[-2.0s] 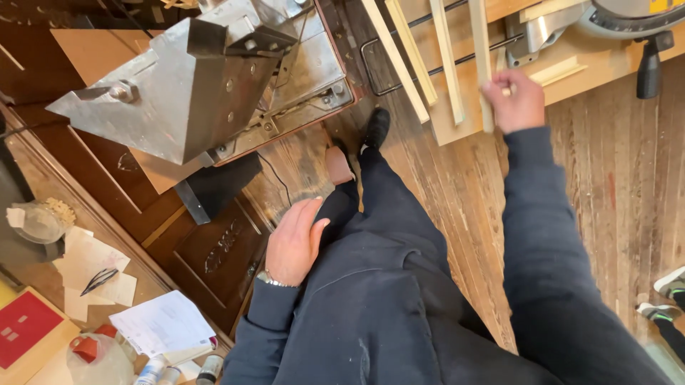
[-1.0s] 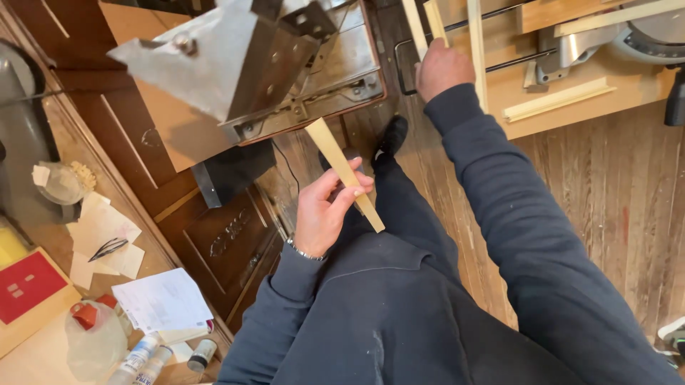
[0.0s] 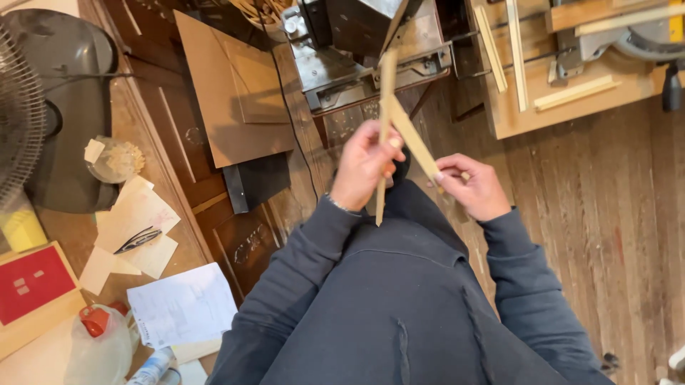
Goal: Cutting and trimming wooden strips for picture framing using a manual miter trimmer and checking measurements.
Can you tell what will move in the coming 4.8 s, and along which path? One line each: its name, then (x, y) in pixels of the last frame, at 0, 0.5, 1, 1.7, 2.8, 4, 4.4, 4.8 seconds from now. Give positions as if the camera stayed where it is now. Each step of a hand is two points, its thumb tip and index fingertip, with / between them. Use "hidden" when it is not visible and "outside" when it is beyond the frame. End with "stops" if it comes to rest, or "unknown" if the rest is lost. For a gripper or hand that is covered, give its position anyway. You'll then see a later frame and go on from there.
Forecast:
pale mitered wooden strip: (385, 137) (380, 161) (373, 153) (396, 165) (398, 183) (417, 171) (425, 181) (424, 174)
pale wooden molding strip: (413, 141) (450, 131) (505, 167) (482, 90) (407, 176) (422, 163) (435, 174) (437, 166)
left hand: (394, 138)/(395, 134) (424, 154)/(417, 132) (366, 141)/(371, 118) (370, 135)/(347, 105) (365, 137)/(353, 122) (343, 149)/(332, 139) (405, 188)/(416, 179) (408, 177)/(422, 175)
right hand: (438, 174)/(434, 167) (432, 143)/(427, 127) (502, 123)/(485, 126) (490, 172)/(503, 157) (430, 209)/(427, 183) (458, 179)/(441, 145) (447, 174)/(421, 155) (452, 165)/(428, 146)

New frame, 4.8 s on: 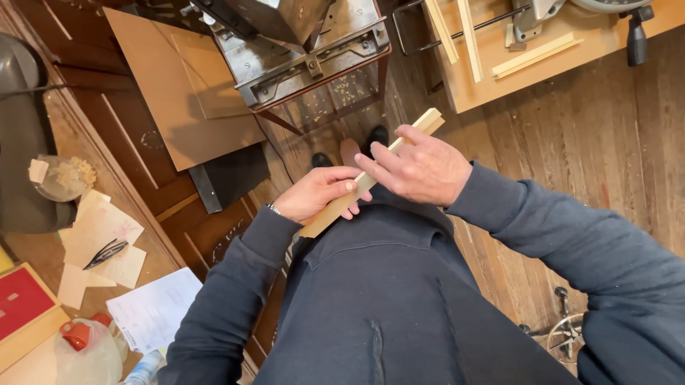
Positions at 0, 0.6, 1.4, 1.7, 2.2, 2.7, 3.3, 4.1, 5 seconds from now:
pale mitered wooden strip: (366, 180) (359, 150) (444, 99) (441, 118) (409, 135) (366, 192) (360, 187) (361, 184) (349, 192)
pale wooden molding strip: (372, 173) (362, 140) (446, 92) (444, 111) (413, 131) (367, 186) (368, 180) (368, 177) (351, 185)
left hand: (352, 182)/(369, 177) (316, 154)/(307, 127) (347, 167)/(334, 135) (378, 176)/(369, 154) (341, 173)/(338, 162) (344, 194)/(342, 190) (330, 157)/(325, 149) (332, 151)/(328, 144) (315, 157)/(314, 154)
right hand: (390, 170)/(363, 153) (409, 171)/(398, 141) (396, 161)/(400, 135) (397, 148)/(395, 138) (462, 113)/(443, 113) (381, 200)/(385, 183) (372, 192)/(373, 196) (374, 189)/(373, 195) (376, 200)/(388, 189)

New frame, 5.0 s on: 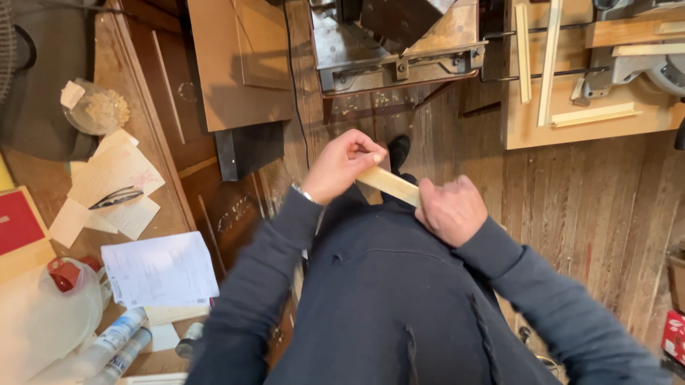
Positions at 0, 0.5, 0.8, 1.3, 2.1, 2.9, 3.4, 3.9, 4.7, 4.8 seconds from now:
pale mitered wooden strip: (396, 189) (419, 200) (387, 148) (333, 67) (312, 58) (305, 58) (311, 58) (319, 54) stops
pale wooden molding strip: (400, 183) (424, 196) (389, 141) (335, 64) (313, 54) (306, 55) (312, 56) (321, 52) stops
left hand: (374, 146)/(372, 143) (396, 199)/(391, 200) (340, 172)/(351, 148) (281, 82)/(296, 65) (276, 73)/(295, 60) (273, 72)/(295, 60) (275, 70)/(295, 60) (267, 68)/(290, 59) stops
right hand: (418, 203)/(434, 195) (416, 197)/(420, 192) (457, 156)/(477, 130) (404, 167)/(395, 157) (330, 47)/(321, 41) (305, 66)/(317, 55) (311, 74)/(324, 57) (311, 80)/(334, 40) stops

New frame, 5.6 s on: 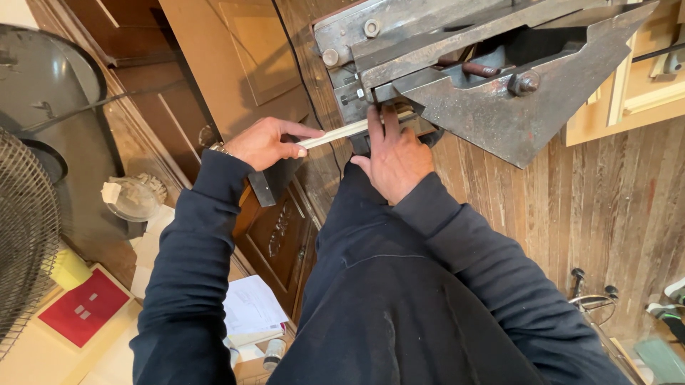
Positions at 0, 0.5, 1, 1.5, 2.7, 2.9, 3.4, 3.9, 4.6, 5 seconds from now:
pale mitered wooden strip: (356, 128) (355, 129) (356, 128) (358, 127) (364, 130) (350, 136) (395, 122) (395, 120) (387, 121) (388, 122)
pale wooden molding strip: (359, 125) (358, 125) (358, 125) (360, 123) (363, 128) (351, 134) (396, 119) (397, 117) (389, 118) (390, 119)
left hand: (300, 153)/(322, 135) (300, 153)/(321, 135) (301, 152)/(322, 134) (300, 147)/(314, 131) (278, 153)/(273, 151) (246, 168)/(246, 167) (341, 137)/(352, 126) (340, 138)/(357, 124) (346, 133)/(361, 120) (346, 135)/(363, 120)
right hand: (354, 162)/(377, 107) (357, 164)/(369, 110) (359, 165)/(369, 110) (365, 165)/(372, 109) (380, 163)/(393, 123) (383, 169)/(399, 117) (383, 164)/(393, 112) (383, 161)/(392, 109) (389, 155)/(396, 108) (388, 151)/(398, 108)

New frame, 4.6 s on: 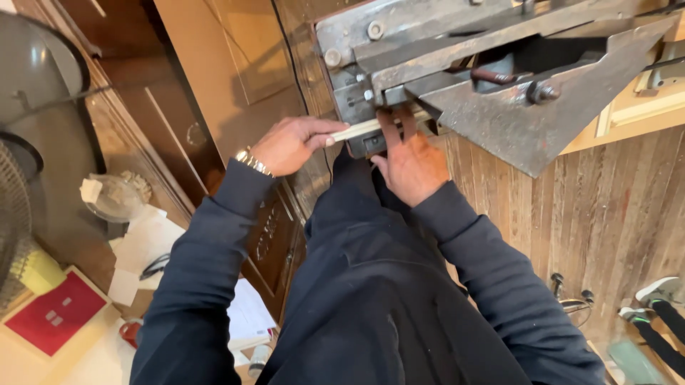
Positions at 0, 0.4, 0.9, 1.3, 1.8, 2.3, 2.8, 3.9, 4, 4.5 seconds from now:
pale mitered wooden strip: (375, 125) (375, 126) (377, 125) (377, 128) (377, 129) (375, 129) (376, 130) (280, 181) (287, 192) (418, 210)
pale wooden molding strip: (377, 122) (382, 122) (386, 124) (384, 130) (384, 132) (381, 134) (381, 134) hidden hidden (457, 232)
left hand: (330, 137)/(346, 124) (330, 140)/(349, 124) (332, 139)/(352, 125) (331, 142)/(351, 127) (331, 143)/(349, 129) (332, 143)/(351, 127) (332, 143)/(350, 130) (268, 202)/(284, 182) (274, 212)/(292, 192) (408, 257)/(409, 226)
right hand: (376, 161)/(384, 112) (376, 157)/(386, 111) (372, 159)/(386, 112) (372, 162)/(385, 115) (371, 164)/(384, 118) (372, 163)/(385, 118) (371, 163)/(384, 116) (410, 143)/(413, 140) (411, 146)/(416, 145) (423, 247)/(412, 242)

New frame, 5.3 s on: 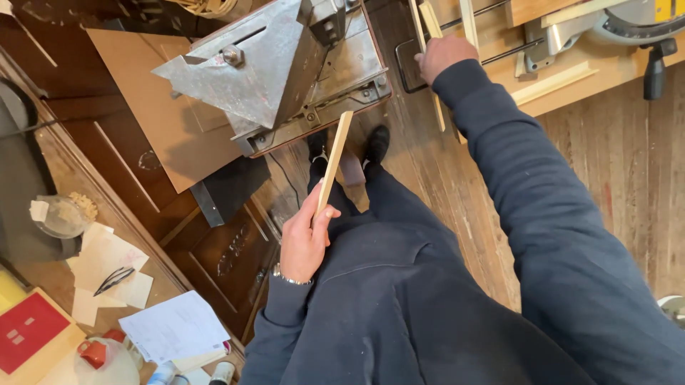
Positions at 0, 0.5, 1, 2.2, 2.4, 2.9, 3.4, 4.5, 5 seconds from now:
pale mitered wooden strip: (333, 166) (345, 149) (409, 130) (354, 222) (353, 221) (342, 210) (328, 209) (270, 199) (236, 125)
long pale wooden strip: (469, 21) (477, 27) (426, 138) (357, 211) (357, 211) (349, 203) (332, 201) (270, 196) (234, 121)
left hand: (326, 210)/(322, 180) (331, 198)/(333, 175) (378, 168)/(383, 159) (316, 194)/(292, 160) (314, 190)/(297, 164) (313, 186)/(302, 166) (299, 186)/(288, 169) (229, 215)/(250, 207) (189, 148)/(203, 133)
right hand: (417, 54)/(442, 56) (474, 55)/(489, 53) (414, 154)/(402, 157) (373, 225)/(376, 219) (374, 226)/(378, 221) (366, 242)/(382, 221) (359, 236)/(375, 220) (256, 216)/(256, 209) (231, 229)/(252, 226)

